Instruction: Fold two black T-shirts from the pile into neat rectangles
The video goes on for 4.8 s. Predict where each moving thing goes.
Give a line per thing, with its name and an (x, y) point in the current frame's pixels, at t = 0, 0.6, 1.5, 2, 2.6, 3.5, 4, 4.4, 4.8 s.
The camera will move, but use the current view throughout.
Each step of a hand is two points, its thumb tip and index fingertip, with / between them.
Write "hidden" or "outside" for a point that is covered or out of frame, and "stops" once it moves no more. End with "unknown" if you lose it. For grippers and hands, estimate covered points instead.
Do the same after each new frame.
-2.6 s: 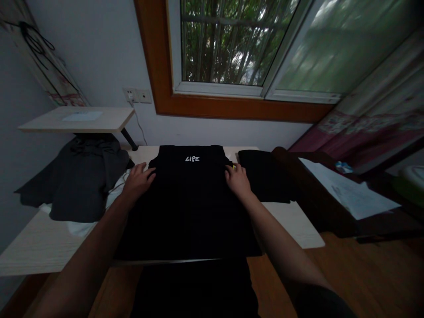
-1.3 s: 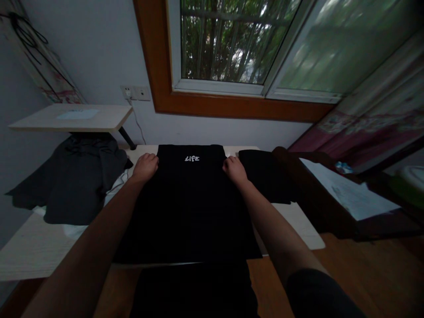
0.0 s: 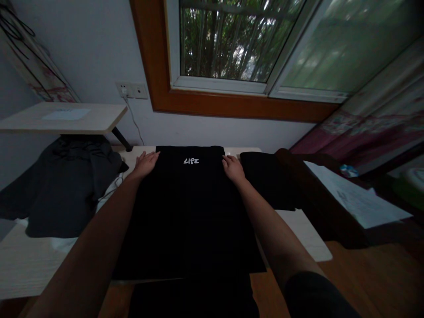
black sleeveless T-shirt with white and yellow print: (189, 201) (188, 199) (187, 194) stops
left hand: (156, 155)/(159, 153) (157, 154)/(158, 150) (152, 159)/(155, 154) (153, 167)/(153, 158) (149, 202)/(154, 192) (153, 258)/(159, 254) (154, 245)/(155, 247) (153, 246)/(153, 248) (147, 251)/(154, 245)
right hand: (224, 161)/(224, 156) (220, 157)/(219, 153) (222, 160)/(221, 155) (223, 167)/(223, 159) (231, 192)/(228, 182) (229, 242)/(228, 238) (223, 258)/(222, 242) (227, 246)/(223, 242) (254, 246)/(249, 242)

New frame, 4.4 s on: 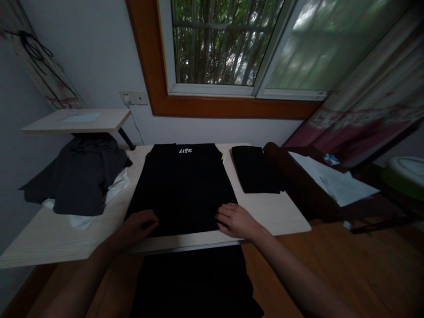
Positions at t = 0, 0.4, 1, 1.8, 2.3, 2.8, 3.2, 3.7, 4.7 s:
left hand: (156, 223)/(156, 226) (151, 228)/(157, 224) (122, 234)/(126, 234) (143, 210)/(149, 205) (164, 198)/(165, 186) (155, 199)/(156, 186) (153, 201)/(152, 187) (141, 205)/(142, 191) (140, 206)/(143, 199)
right hand: (219, 222)/(216, 220) (243, 221)/(238, 218) (249, 223)/(248, 225) (228, 197)/(221, 186) (211, 187)/(215, 177) (220, 188)/(225, 177) (220, 190)/(225, 178) (222, 190)/(226, 178) (229, 186)/(230, 186)

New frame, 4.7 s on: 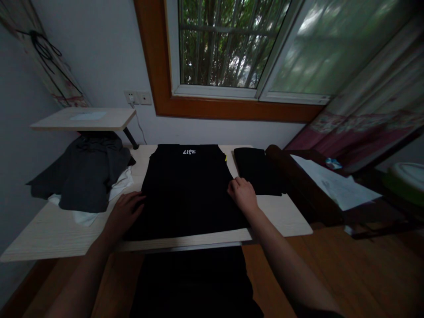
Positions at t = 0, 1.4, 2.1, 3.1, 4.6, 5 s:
left hand: (143, 205)/(145, 198) (153, 211)/(157, 208) (153, 206)/(154, 207) (161, 204)/(163, 204) (144, 202)/(149, 201) (145, 205)/(149, 206)
right hand: (231, 187)/(232, 187) (206, 194)/(201, 192) (204, 195)/(200, 194) (173, 214)/(173, 209) (193, 207)/(192, 208) (192, 228)/(196, 219)

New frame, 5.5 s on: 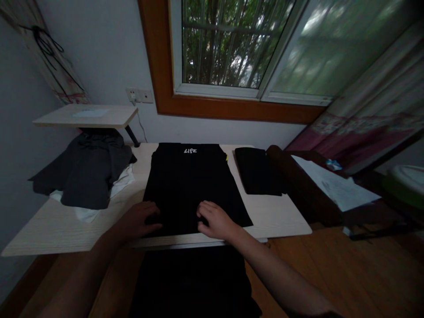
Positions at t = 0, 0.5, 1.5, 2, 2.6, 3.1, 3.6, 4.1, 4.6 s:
left hand: (160, 224)/(158, 217) (150, 228)/(153, 228) (138, 235)/(140, 237) (152, 228)/(137, 240) (148, 186)/(147, 178) (141, 195)/(141, 192) unknown
right hand: (201, 222)/(198, 220) (212, 224)/(205, 217) (239, 221)/(233, 221) (237, 214)/(232, 216) (235, 183)/(235, 184) (238, 184)/(238, 183) (230, 180)/(229, 176) (194, 178)/(197, 169) (227, 176)/(228, 169)

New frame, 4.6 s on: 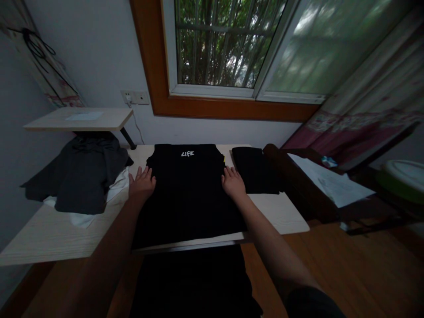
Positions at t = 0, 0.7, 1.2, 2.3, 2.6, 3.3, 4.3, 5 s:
black sleeveless T-shirt with white and yellow print: (187, 185) (187, 185) (187, 185) (187, 185) (187, 185) (188, 190) (187, 199) (189, 199)
left hand: (153, 178)/(153, 169) (181, 183)/(179, 172) (163, 190)/(163, 179) (162, 219)/(169, 206) (151, 225)/(154, 224) (143, 203)/(145, 195) (140, 196)/(142, 191) (161, 173)/(160, 164)
right hand: (224, 176)/(225, 169) (193, 183)/(196, 173) (220, 192)/(222, 181) (223, 216)/(218, 197) (225, 212)/(221, 198) (236, 197)/(233, 191) (234, 196)/(232, 189) (226, 162)/(226, 159)

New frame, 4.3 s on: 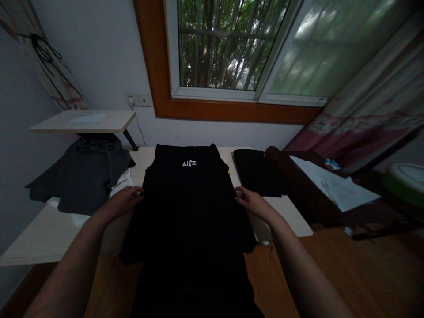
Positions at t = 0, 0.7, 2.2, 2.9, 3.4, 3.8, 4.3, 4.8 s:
black sleeveless T-shirt with white and yellow print: (189, 201) (190, 201) (190, 199) (190, 199) (191, 199) (192, 200) (190, 199) (172, 206)
left hand: (142, 197)/(144, 193) (162, 174)/(162, 166) (171, 181)/(174, 172) (168, 188)/(174, 181) (168, 189)/(173, 181) (162, 183)/(167, 180) (143, 176)/(145, 170) (141, 176)/(143, 169)
right hand: (236, 199)/(233, 191) (228, 164)/(228, 161) (208, 181)/(209, 170) (220, 178)/(217, 172) (222, 170)/(224, 166) (226, 167)/(224, 165) (219, 159)/(217, 156) (154, 170)/(150, 162)

